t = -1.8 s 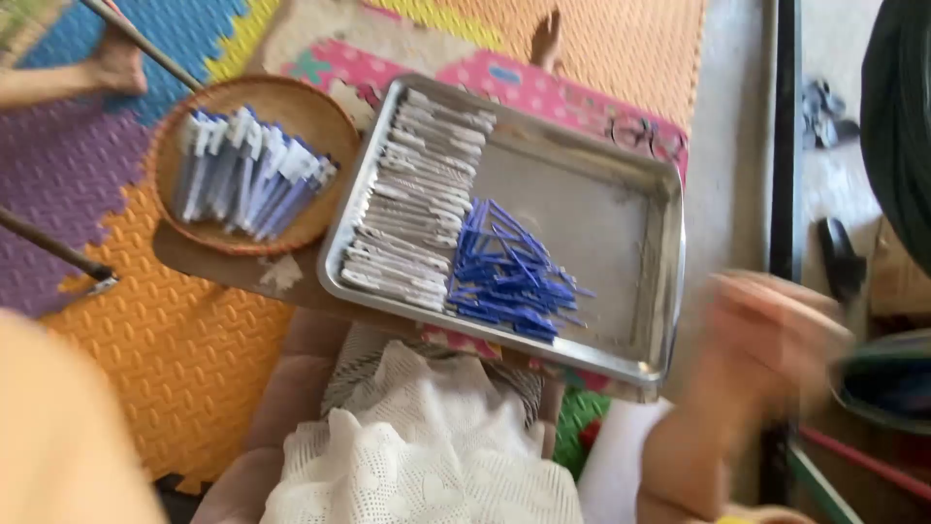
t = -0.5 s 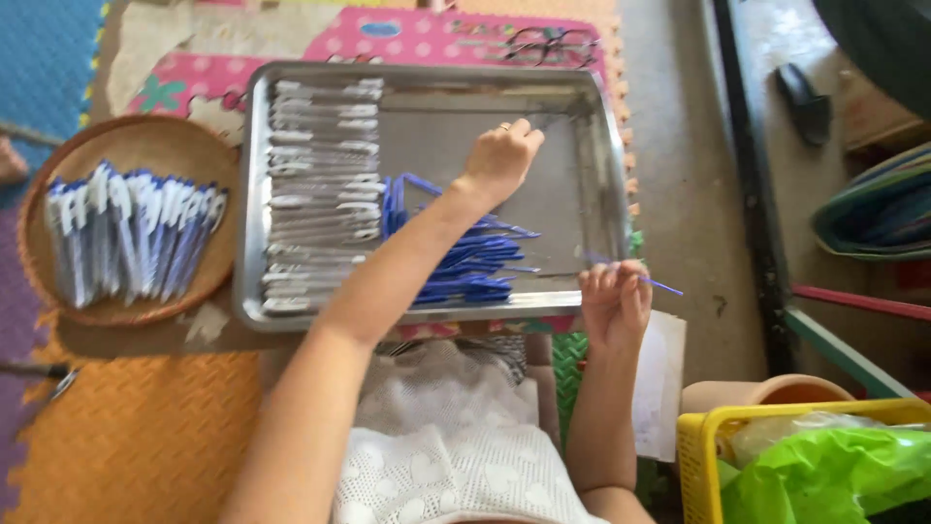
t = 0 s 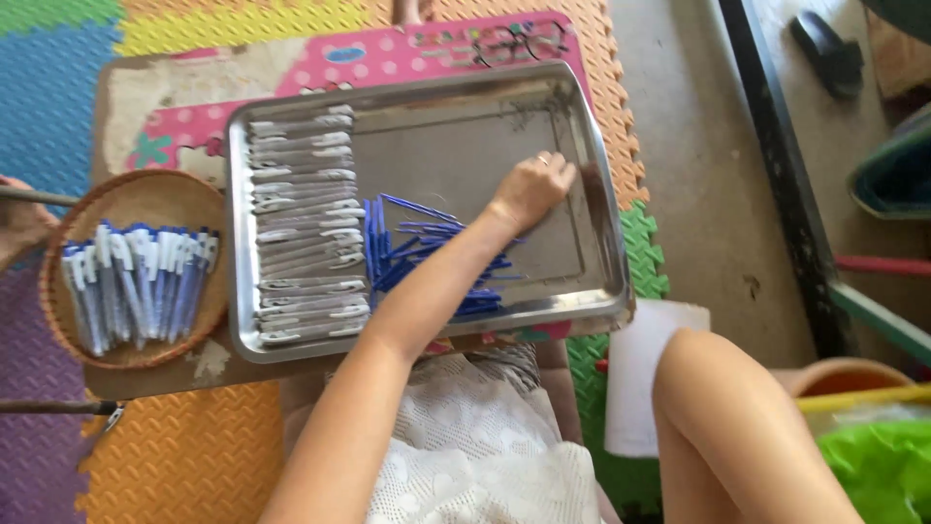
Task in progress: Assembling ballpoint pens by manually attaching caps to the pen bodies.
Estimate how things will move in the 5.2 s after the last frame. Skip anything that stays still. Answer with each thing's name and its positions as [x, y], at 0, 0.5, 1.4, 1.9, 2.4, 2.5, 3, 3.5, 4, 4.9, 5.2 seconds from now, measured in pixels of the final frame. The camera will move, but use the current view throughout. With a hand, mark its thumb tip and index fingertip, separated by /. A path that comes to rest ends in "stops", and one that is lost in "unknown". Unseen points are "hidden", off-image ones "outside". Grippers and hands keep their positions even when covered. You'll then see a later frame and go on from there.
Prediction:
blue ink refill: hidden hidden [471, 342] [429, 327] [496, 310] [493, 312] [467, 310] [408, 326] [372, 346] hidden hidden
clear pen barrel with white clip: hidden hidden hidden hidden hidden hidden [289, 242] [287, 346] [346, 379] [273, 336] [283, 337]
left hand: [560, 175]/[561, 178] [541, 172]/[546, 178] [348, 359]/[338, 358] [404, 353]/[398, 335] [321, 219]/[322, 225] [332, 224]/[330, 221] [333, 244]/[326, 229] [323, 339]/[315, 329] [358, 392]/[357, 364] [263, 329]/[256, 294] [282, 333]/[277, 297]
right hand: [823, 487]/[827, 508] [682, 447]/[681, 441] [464, 345]/[476, 337] [459, 319]/[450, 312] [514, 310]/[505, 303] [510, 313]/[502, 305] [472, 312]/[467, 302] [405, 328]/[405, 324] [366, 364]/[381, 312] [359, 260]/[358, 264] [351, 299]/[346, 286]

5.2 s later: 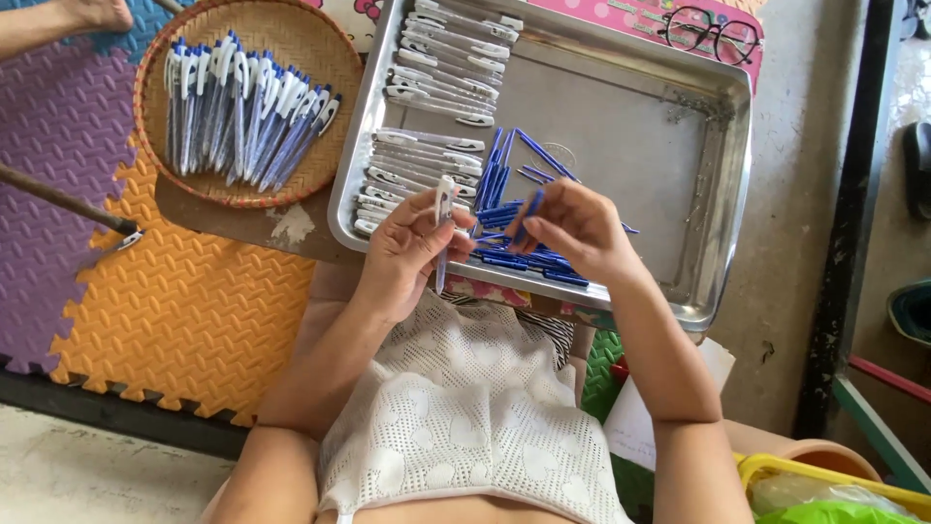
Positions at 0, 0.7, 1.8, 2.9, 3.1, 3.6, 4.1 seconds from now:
clear pen barrel with white clip: [442, 233] [483, 244] [522, 291] [568, 275] stops
blue pen plunger cap: [528, 218] [539, 246] [603, 254] [637, 236] [625, 225] [603, 229] [599, 229]
left hand: [445, 229]/[450, 191] [508, 265]/[507, 237] [535, 303]/[553, 276] [556, 296]/[593, 257] [545, 307]/[589, 279] stops
right hand: [529, 222]/[525, 208] [537, 263]/[526, 249] [617, 250]/[598, 244] [625, 233]/[610, 232] [657, 222]/[622, 201] [620, 220]/[592, 216] [605, 248]/[580, 214]

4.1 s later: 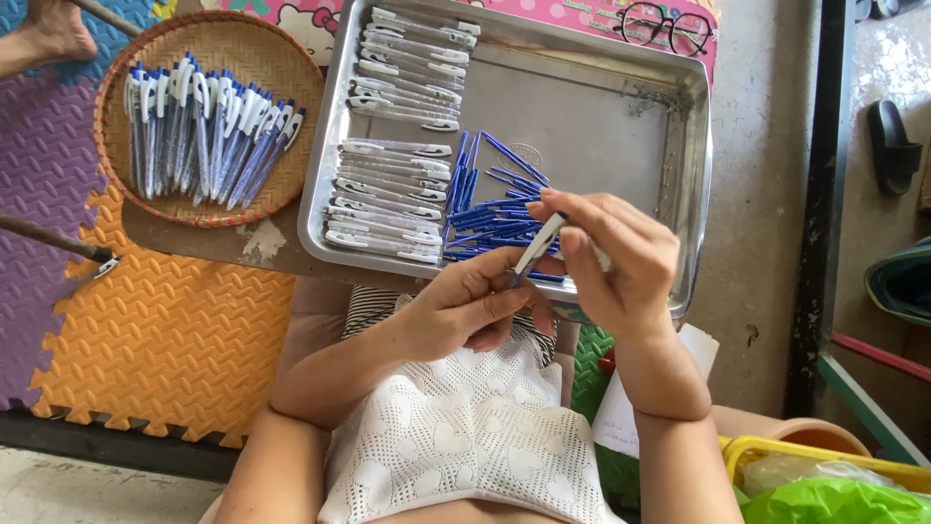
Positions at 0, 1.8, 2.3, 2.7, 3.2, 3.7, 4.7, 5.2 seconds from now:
clear pen barrel with white clip: [529, 259] outside [509, 250] [525, 221] [513, 254] [474, 237] hidden hidden
blue pen plunger cap: [561, 214] hidden [555, 185] [565, 173] hidden hidden hidden hidden
left hand: [519, 295]/[554, 263] [435, 501]/[479, 481] [498, 272]/[539, 285] [501, 248]/[541, 197] [495, 272]/[527, 253] [456, 256]/[471, 250] [296, 118]/[284, 75] [480, 266]/[484, 260]

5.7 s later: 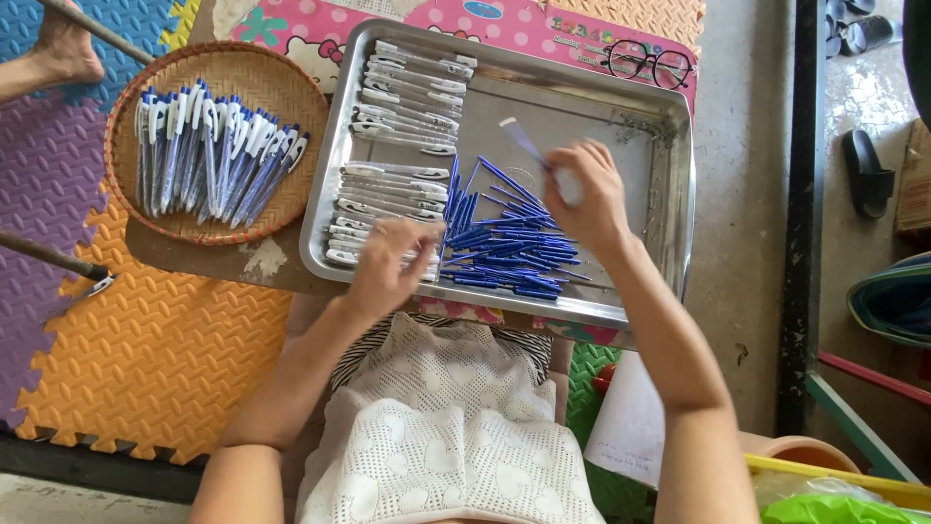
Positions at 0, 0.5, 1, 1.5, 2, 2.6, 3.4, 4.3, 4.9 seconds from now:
blue ink refill: [532, 151] [651, 273] [638, 284] [646, 282] [650, 284] [632, 296] [606, 300] [596, 284] [606, 271]
clear pen barrel with white clip: [404, 143] [404, 143] [404, 143] [404, 143] [404, 143] [404, 143] [404, 143] [408, 151] [451, 219]
left hand: [437, 242]/[449, 231] [571, 154]/[582, 154] [603, 131]/[608, 136] [611, 127]/[612, 129] [638, 139]/[639, 135] [533, 290]/[542, 276] [530, 294]/[541, 282] [393, 141]/[405, 137] [440, 218]/[461, 206]
right hand: [547, 176]/[543, 163] [671, 298]/[664, 280] [675, 296]/[657, 285] [680, 293]/[665, 284] [682, 296]/[668, 283] [686, 311]/[653, 294] [644, 308]/[612, 295] [635, 285]/[624, 274] [626, 279]/[607, 259]

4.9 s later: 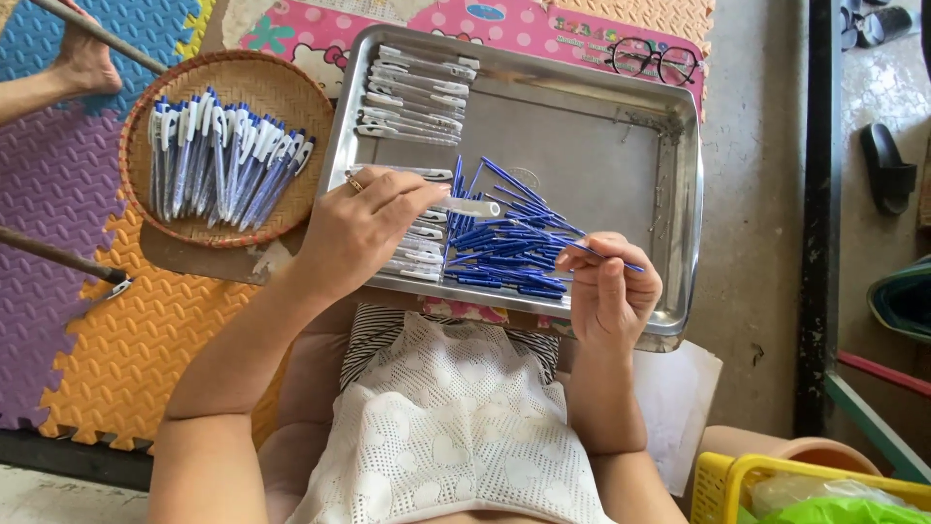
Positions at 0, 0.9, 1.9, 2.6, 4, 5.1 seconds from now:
blue ink refill: [596, 255] [480, 242] hidden hidden hidden hidden
clear pen barrel with white clip: [433, 202] [470, 283] [485, 249] [506, 238] [537, 299] [528, 291]
blue pen plunger cap: hidden hidden hidden [505, 282] [605, 258] [582, 216]
left hand: [427, 203]/[447, 190] [446, 311]/[459, 286] [471, 276]/[482, 247] [501, 278]/[505, 241] [499, 332]/[524, 301] [509, 316]/[528, 277]
right hand: [617, 262]/[597, 243] [474, 248]/[490, 214] [580, 260]/[578, 251] [531, 277]/[526, 249] [629, 249]/[634, 235] [609, 236]/[587, 205]

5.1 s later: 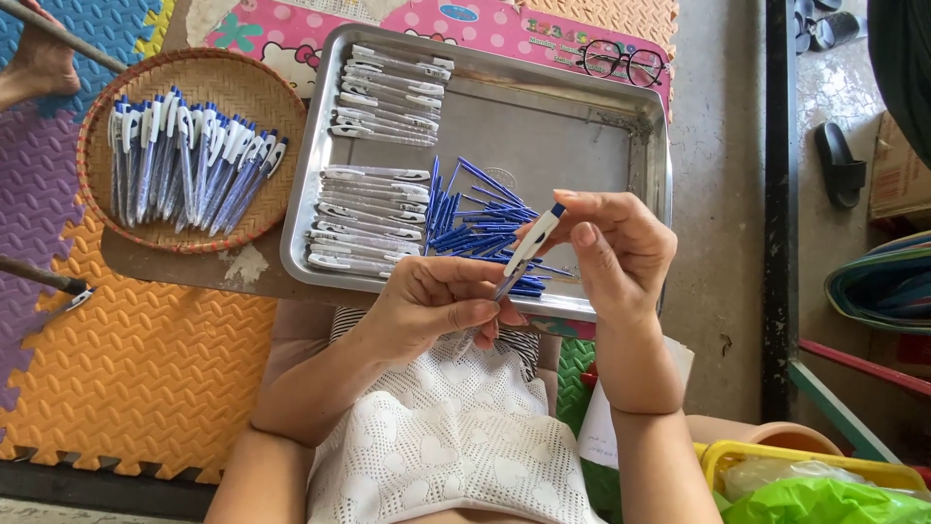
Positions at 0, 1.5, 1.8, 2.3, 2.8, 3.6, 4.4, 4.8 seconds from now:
clear pen barrel with white clip: [512, 272] [486, 251] [496, 262] [490, 253] [472, 261] [145, 124] hidden hidden
blue pen plunger cap: [557, 211] [523, 198] [546, 232] [533, 219] [515, 237] hidden hidden hidden
left hand: [488, 312]/[506, 274] [466, 282]/[480, 251] [472, 282]/[481, 259] [467, 278]/[478, 254] [450, 281]/[462, 261] [173, 137]/[149, 117] [355, 226]/[365, 208] [423, 241]/[433, 228]
right hand: [583, 230]/[562, 200] [567, 188]/[521, 165] [561, 219]/[497, 247] [517, 251]/[491, 219] [518, 246]/[492, 221] [561, 237]/[546, 225] [483, 196]/[474, 195] [523, 193]/[523, 171]

